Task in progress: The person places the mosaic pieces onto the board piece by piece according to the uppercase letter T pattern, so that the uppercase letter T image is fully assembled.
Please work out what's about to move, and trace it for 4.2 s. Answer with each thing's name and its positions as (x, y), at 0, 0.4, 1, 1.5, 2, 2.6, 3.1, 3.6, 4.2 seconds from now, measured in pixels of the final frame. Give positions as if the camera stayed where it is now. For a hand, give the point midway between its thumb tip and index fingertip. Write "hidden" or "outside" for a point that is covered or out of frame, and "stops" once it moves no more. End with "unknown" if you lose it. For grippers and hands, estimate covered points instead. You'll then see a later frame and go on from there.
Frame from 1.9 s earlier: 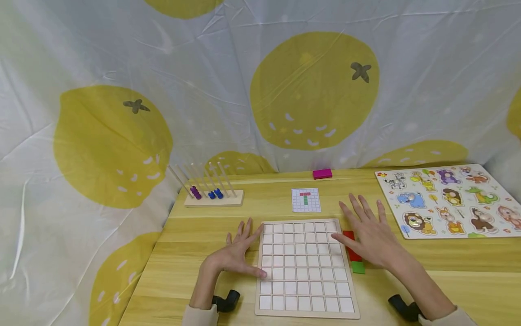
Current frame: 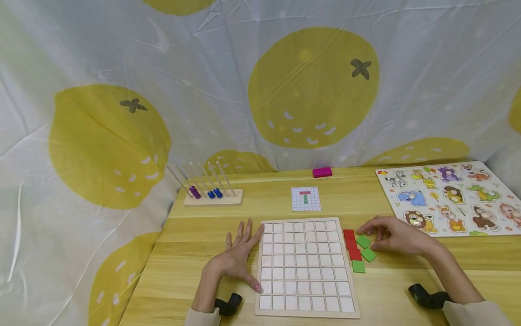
green square mosaic tile: (363, 241) (363, 241) (363, 241) (365, 242) (360, 233) (346, 232) (356, 233) (360, 233) (356, 236)
right hand: (359, 241) (359, 241) (358, 242) (360, 244) (357, 236) (342, 234) (352, 235) (356, 235) (352, 238)

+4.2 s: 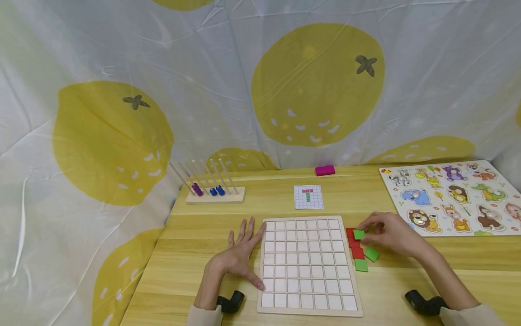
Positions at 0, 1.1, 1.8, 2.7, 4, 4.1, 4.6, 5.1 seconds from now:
green square mosaic tile: (359, 235) (371, 232) hidden hidden hidden hidden (370, 234) (370, 234)
red square mosaic tile: (350, 233) (350, 233) (350, 233) (351, 227) (335, 225) (329, 228) (314, 233) (312, 234)
right hand: (355, 237) (365, 234) (346, 232) (346, 229) (329, 228) (323, 230) (307, 236) (306, 237)

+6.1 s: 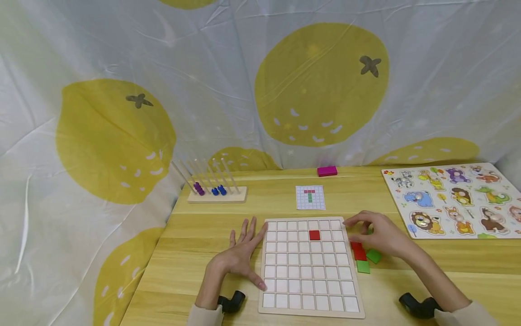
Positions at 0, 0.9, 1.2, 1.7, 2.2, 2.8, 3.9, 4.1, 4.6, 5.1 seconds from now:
red square mosaic tile: (356, 245) (355, 243) (355, 244) (355, 241) (355, 241) (355, 241) (354, 236) (347, 233) (311, 235) (304, 234)
right hand: (341, 234) (349, 244) (349, 243) (349, 241) (350, 242) (350, 242) (349, 239) (342, 236) (307, 238) (298, 236)

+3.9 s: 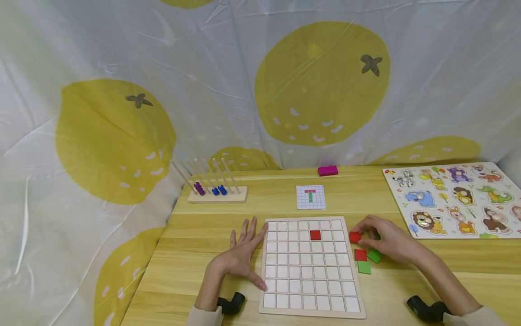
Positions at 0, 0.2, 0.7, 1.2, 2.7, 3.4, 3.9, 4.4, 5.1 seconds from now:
red square mosaic tile: (355, 236) (348, 233) (312, 235) (304, 234) stops
right hand: (349, 239) (343, 236) (308, 238) (299, 236) (344, 243) (351, 254) stops

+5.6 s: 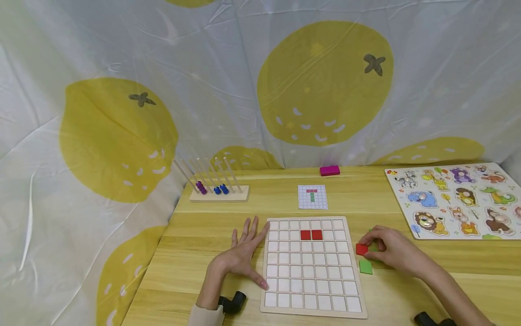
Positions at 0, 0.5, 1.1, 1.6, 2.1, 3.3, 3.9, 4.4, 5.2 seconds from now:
red square mosaic tile: (361, 249) (356, 241) (306, 234) (296, 235) stops
right hand: (357, 254) (351, 243) (301, 237) (290, 237) (289, 237) (343, 231) (371, 238) stops

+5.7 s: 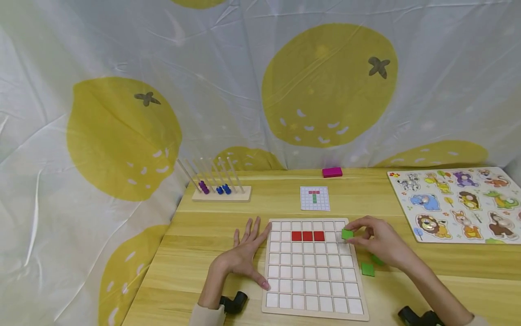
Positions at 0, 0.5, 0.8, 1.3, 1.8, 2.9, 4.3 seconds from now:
green square mosaic tile: (348, 235) (313, 245) (310, 246) stops
right hand: (342, 237) (307, 248) (305, 250) (303, 250) (303, 250) (364, 250) (373, 259)

